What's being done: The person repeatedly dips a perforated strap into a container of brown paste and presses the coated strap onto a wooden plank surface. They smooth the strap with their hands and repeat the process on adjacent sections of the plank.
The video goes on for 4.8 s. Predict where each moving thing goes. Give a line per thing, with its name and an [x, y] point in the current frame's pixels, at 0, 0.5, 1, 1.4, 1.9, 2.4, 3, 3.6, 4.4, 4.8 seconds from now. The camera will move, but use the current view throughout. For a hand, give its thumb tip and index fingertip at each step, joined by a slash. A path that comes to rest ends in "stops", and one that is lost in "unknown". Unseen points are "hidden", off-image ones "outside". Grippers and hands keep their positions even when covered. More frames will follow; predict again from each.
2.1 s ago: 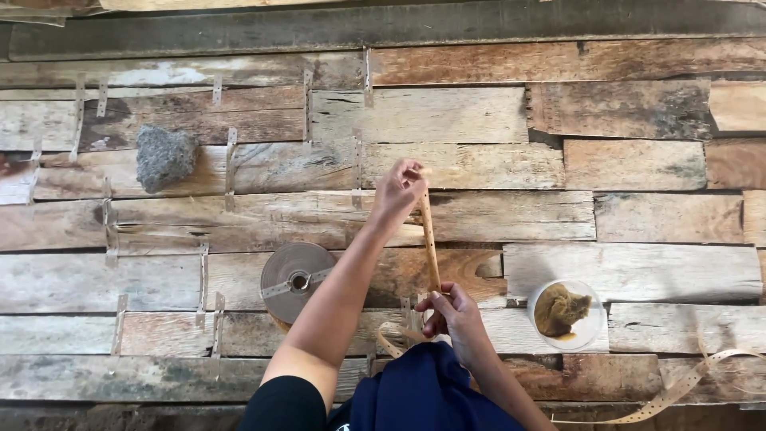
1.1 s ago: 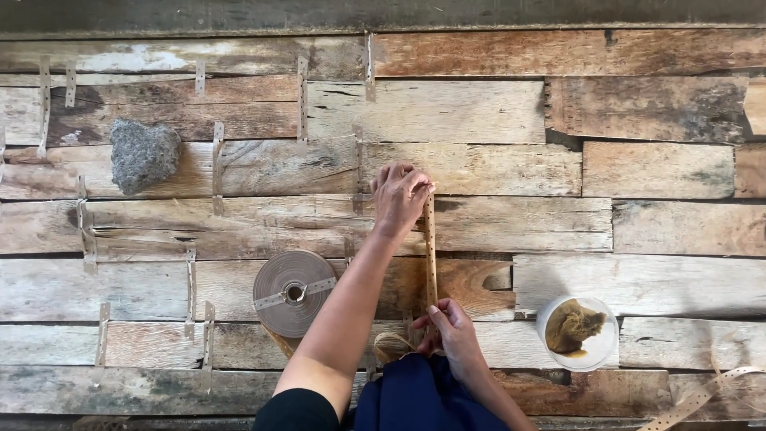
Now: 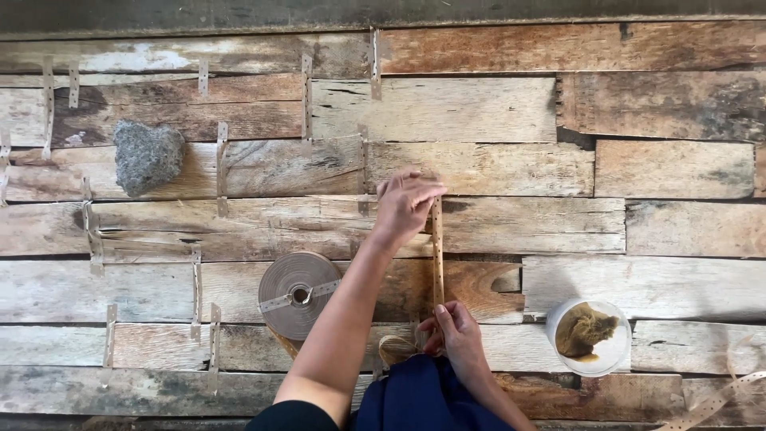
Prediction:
perforated tan tape strip: [438, 266] [437, 266] [437, 268] [438, 273] [437, 276] [437, 278] [438, 282] [439, 289] [493, 256] [479, 185]
left hand: [434, 203]/[443, 186] [440, 218]/[447, 190] [445, 233]/[445, 190] [434, 239]/[452, 199] [438, 237]/[452, 203] [442, 235]/[453, 202] [439, 248]/[463, 214] [453, 268]/[457, 224] [445, 272]/[443, 210] [443, 276]/[432, 206]
right hand: [438, 307]/[438, 318] [436, 306]/[437, 318] [435, 306]/[436, 317] [435, 306]/[439, 320] [435, 304]/[435, 318] [435, 306]/[435, 319] [436, 306]/[436, 318] [438, 305]/[433, 314] [480, 266]/[486, 264] [438, 216]/[477, 199]

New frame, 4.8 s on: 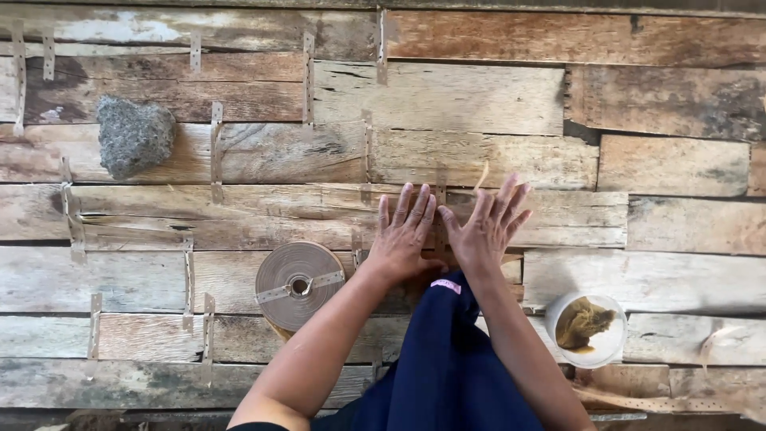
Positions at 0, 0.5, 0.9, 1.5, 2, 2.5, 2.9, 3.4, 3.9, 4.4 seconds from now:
perforated tan tape strip: [482, 180] [491, 157] [482, 145] [476, 168] [515, 189] [505, 224] [521, 271] [552, 307] [648, 355] [611, 328]
left hand: [442, 271]/[434, 199] [439, 269]/[434, 198] [440, 267]/[441, 202] [440, 265]/[435, 196] [438, 275]/[440, 202] [413, 222]/[437, 207] [496, 202]/[494, 163] [490, 215]/[498, 187] [548, 361]/[547, 376] [563, 356]/[565, 377]
right hand: [440, 210]/[479, 193] [434, 187]/[486, 168] [430, 178]/[478, 160] [438, 223]/[476, 188] [436, 260]/[473, 222] [445, 290]/[474, 274] [549, 327]/[584, 320] [596, 351]/[636, 347] [659, 373]/[709, 346] [668, 327]/[652, 294]

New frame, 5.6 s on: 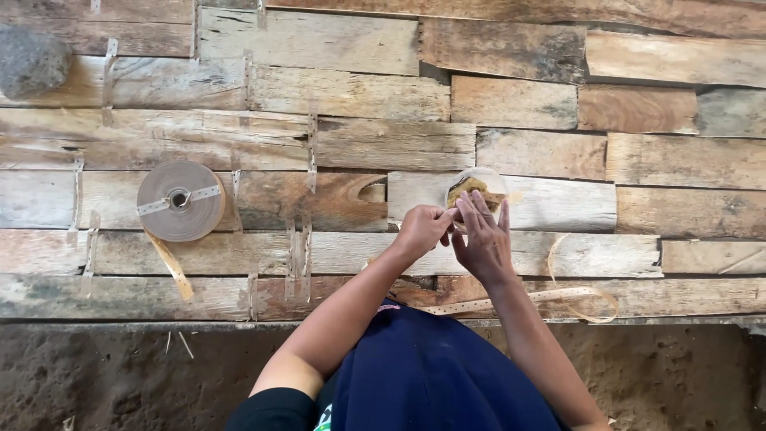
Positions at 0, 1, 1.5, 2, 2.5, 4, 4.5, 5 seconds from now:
perforated tan tape strip: [461, 213] [397, 188] [370, 180] [368, 178] [370, 181] [356, 173] [359, 179] [353, 172]
clear plastic tub of brown paste: [476, 196] [498, 193] [510, 191] stops
left hand: [454, 213]/[454, 231] [382, 211]/[393, 236] [364, 214]/[367, 215] [358, 209]/[366, 211] [358, 207]/[367, 211] [342, 200]/[351, 202] [344, 200]/[354, 203] [335, 194]/[347, 195]
right hand: [454, 227]/[457, 201] [487, 213]/[479, 184] [404, 209]/[409, 182] [407, 215]/[408, 186] [406, 218]/[408, 189] [379, 192]/[387, 186] stops

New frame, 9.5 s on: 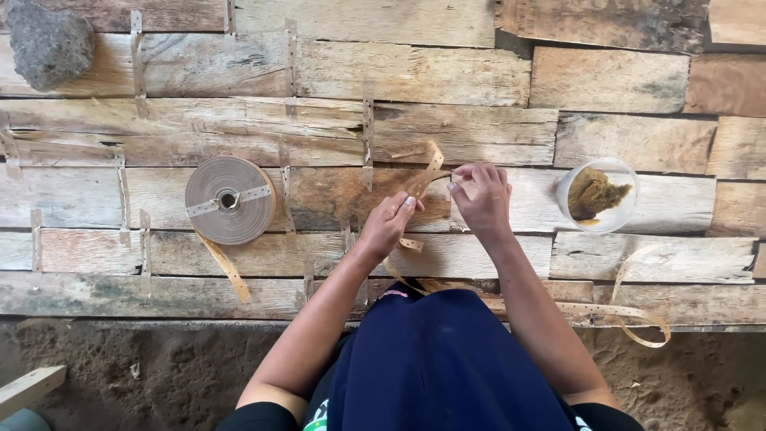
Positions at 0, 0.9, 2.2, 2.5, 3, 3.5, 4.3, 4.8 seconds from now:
perforated tan tape strip: [425, 178] [424, 183] [492, 207] [596, 201] [470, 172] [464, 168] stops
whitish wood veneer plank: [582, 202] [579, 202] [577, 199] [577, 199] [580, 196] [577, 187] stops
left hand: [412, 199]/[421, 209] [404, 216]/[415, 206] [461, 253]/[473, 265] [426, 218]/[422, 187] [427, 222]/[423, 181] [428, 220]/[428, 190] stops
right hand: [449, 188]/[457, 177] [443, 194]/[455, 183] [532, 183]/[514, 141] [553, 202]/[583, 172] [435, 194]/[466, 163] [431, 191]/[458, 153] [437, 189]/[459, 157] [438, 189]/[460, 159]

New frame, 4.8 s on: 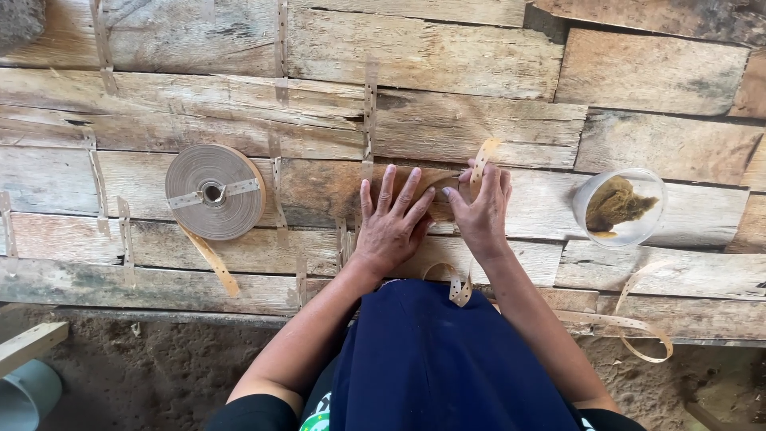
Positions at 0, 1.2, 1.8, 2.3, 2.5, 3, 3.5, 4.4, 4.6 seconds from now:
perforated tan tape strip: [480, 168] [484, 162] [472, 172] [480, 176] [481, 176] [482, 220] [502, 232] [467, 219] [516, 218]
left hand: [432, 221]/[435, 189] [432, 220]/[435, 187] [431, 220]/[435, 187] [432, 221]/[436, 186] [432, 221]/[437, 187] [439, 171]/[462, 181] [517, 217]/[517, 206] [478, 159]/[474, 158] [519, 146]/[518, 144]
right hand: [444, 190]/[471, 160] [450, 185]/[473, 163] [447, 187]/[465, 181] [453, 188]/[470, 181] [456, 188]/[473, 178] [462, 234]/[463, 209] [485, 255]/[477, 228] [463, 260]/[450, 259] [514, 275]/[509, 257]

